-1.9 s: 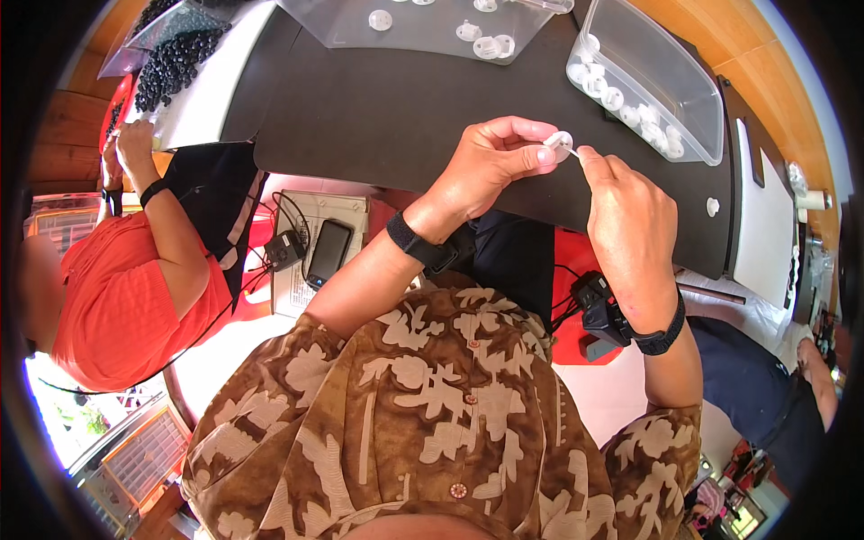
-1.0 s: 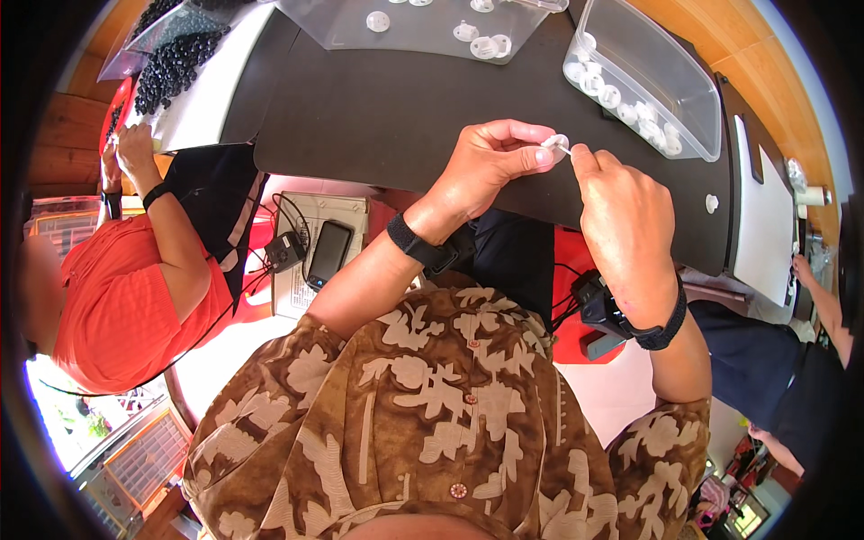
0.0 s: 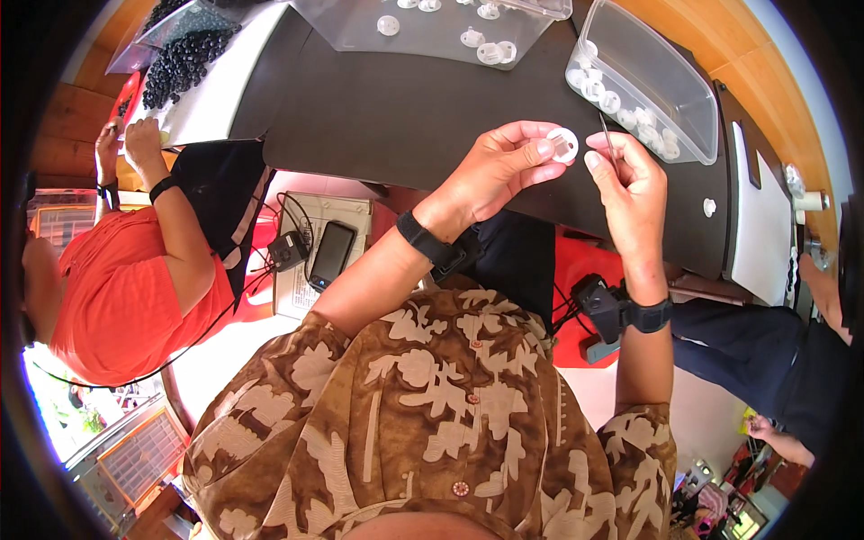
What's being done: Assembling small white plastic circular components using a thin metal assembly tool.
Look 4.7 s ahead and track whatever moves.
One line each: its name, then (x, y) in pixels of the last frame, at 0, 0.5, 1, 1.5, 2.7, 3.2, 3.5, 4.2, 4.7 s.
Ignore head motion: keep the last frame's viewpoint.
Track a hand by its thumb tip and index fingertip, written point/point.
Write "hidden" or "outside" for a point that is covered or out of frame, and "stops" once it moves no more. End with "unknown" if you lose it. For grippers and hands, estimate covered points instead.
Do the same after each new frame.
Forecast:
small white round plastic component: (563, 144) (562, 142) (563, 142) (569, 148) (571, 149) (568, 140) (558, 130) stops
thin metal assembly tool: (609, 140) (577, 152) (583, 152) (593, 160) hidden (620, 134) (603, 120) (569, 142) (566, 143)
left hand: (546, 140)/(559, 131) (548, 143)/(561, 132) (551, 142)/(562, 133) (551, 140)/(564, 134) (555, 137)/(568, 134) (557, 145)/(568, 128) (550, 137)/(555, 118) (545, 134)/(549, 115) (543, 135)/(547, 116)
right hand: (588, 158)/(587, 147) (580, 164)/(576, 143) (578, 160)/(577, 143) (587, 169)/(585, 149) (583, 184)/(581, 161) (581, 140)/(577, 135) (591, 131)/(585, 126) (590, 158)/(580, 149) (587, 158)/(572, 161)

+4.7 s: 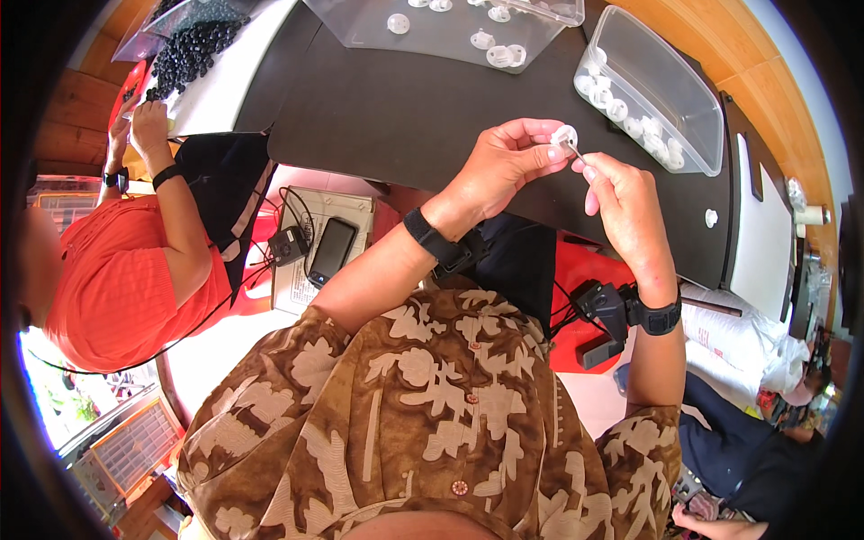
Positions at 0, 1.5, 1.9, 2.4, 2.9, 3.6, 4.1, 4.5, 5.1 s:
small white round plastic component: (564, 139) (563, 145) (564, 151) (564, 154) (563, 159) (563, 165) (564, 152) (566, 157) (568, 164)
left hand: (555, 146)/(560, 127) (553, 152)/(560, 132) (552, 154)/(563, 136) (553, 157)/(565, 140) (555, 162)/(565, 146) (556, 169)/(564, 155) (550, 154)/(562, 139) (552, 159)/(564, 146) (556, 165)/(566, 154)
right hand: (598, 171)/(583, 173) (611, 179)/(603, 178) (608, 171)/(597, 155) (614, 176)/(603, 152) (609, 182)/(602, 161) (606, 186)/(605, 188) (623, 181)/(611, 157) (614, 185)/(600, 162) (612, 185)/(610, 183)

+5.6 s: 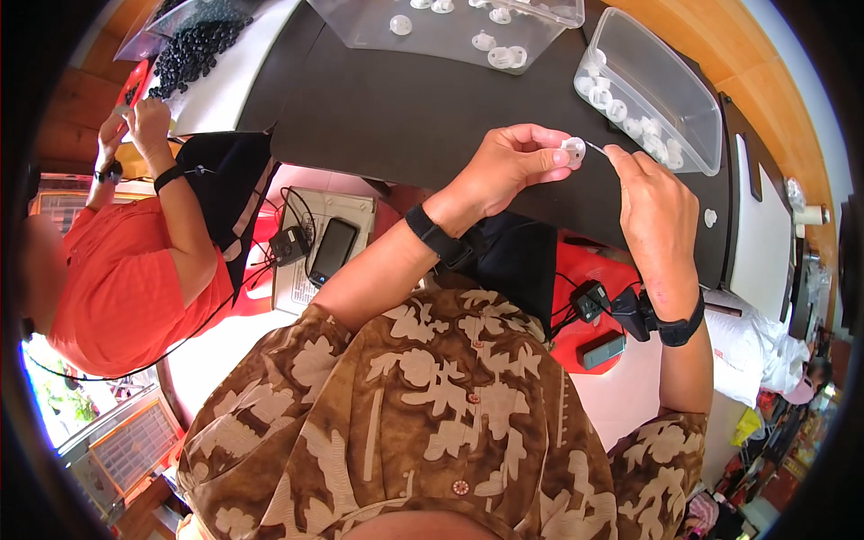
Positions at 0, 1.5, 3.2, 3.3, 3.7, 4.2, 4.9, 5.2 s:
right hand: (631, 175)/(617, 150) (595, 167)/(596, 138) (617, 183)/(606, 166) (616, 185)/(604, 167) (616, 183)/(603, 162) (628, 183)/(614, 163) (621, 179)/(606, 154) (620, 185)/(606, 160)

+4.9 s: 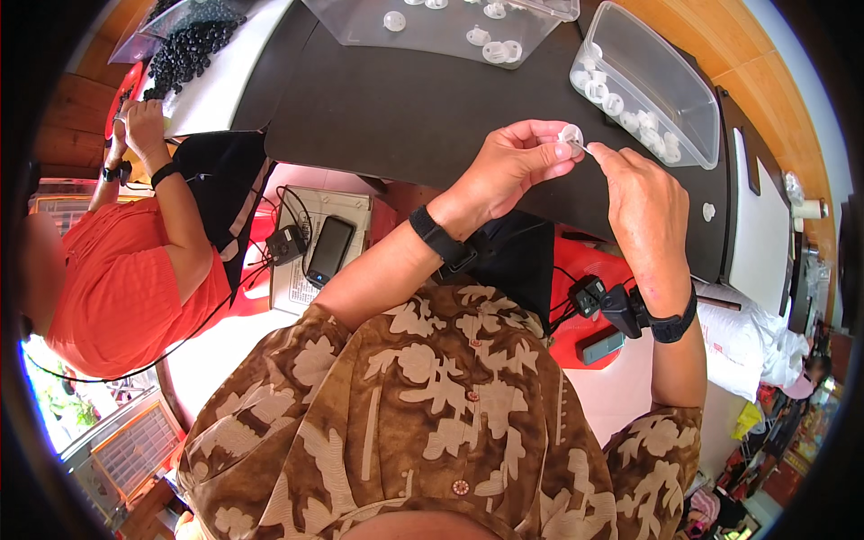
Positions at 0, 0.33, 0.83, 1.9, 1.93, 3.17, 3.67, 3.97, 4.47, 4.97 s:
small white round plastic component: (571, 140) (571, 141) (572, 142) (583, 146) (585, 148) (565, 114) (567, 112) (569, 113) stops
thin metal assembly tool: (582, 147) (582, 154) (583, 149) (611, 133) (613, 134) (593, 126) (582, 121) stops
right hand: (617, 173)/(602, 148) (616, 179)/(601, 154) (614, 175)/(601, 150) (599, 148)/(595, 144) (601, 146)/(597, 145) (605, 139)/(596, 138) (603, 132)/(595, 126) (606, 129)/(598, 126) (612, 135)/(604, 130) (613, 137)/(608, 136)

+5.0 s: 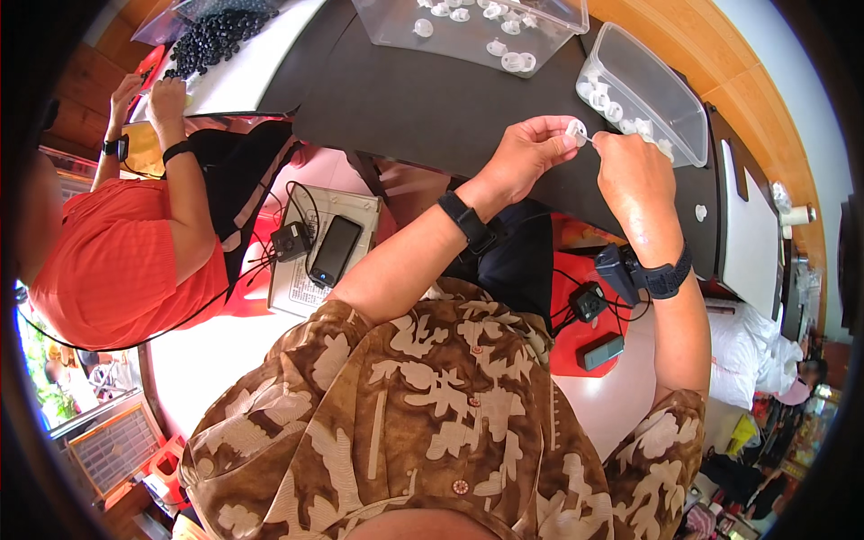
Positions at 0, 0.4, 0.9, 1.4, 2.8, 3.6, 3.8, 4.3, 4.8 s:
small white round plastic component: (576, 132) (577, 131) (579, 132) (581, 136) (583, 142) (586, 154) stops
thin metal assembly tool: (589, 139) (593, 138) (592, 137) (597, 144) (603, 150) (599, 156) stops
left hand: (570, 136)/(577, 123) (570, 136)/(577, 122) (572, 136)/(577, 123) (576, 140)/(582, 127) (575, 145)/(584, 130) (578, 153)/(589, 141) stops
right hand: (613, 154)/(609, 154) (619, 155)/(610, 151) (615, 152)/(611, 151) (621, 160)/(616, 163) (631, 168)/(621, 161) stops

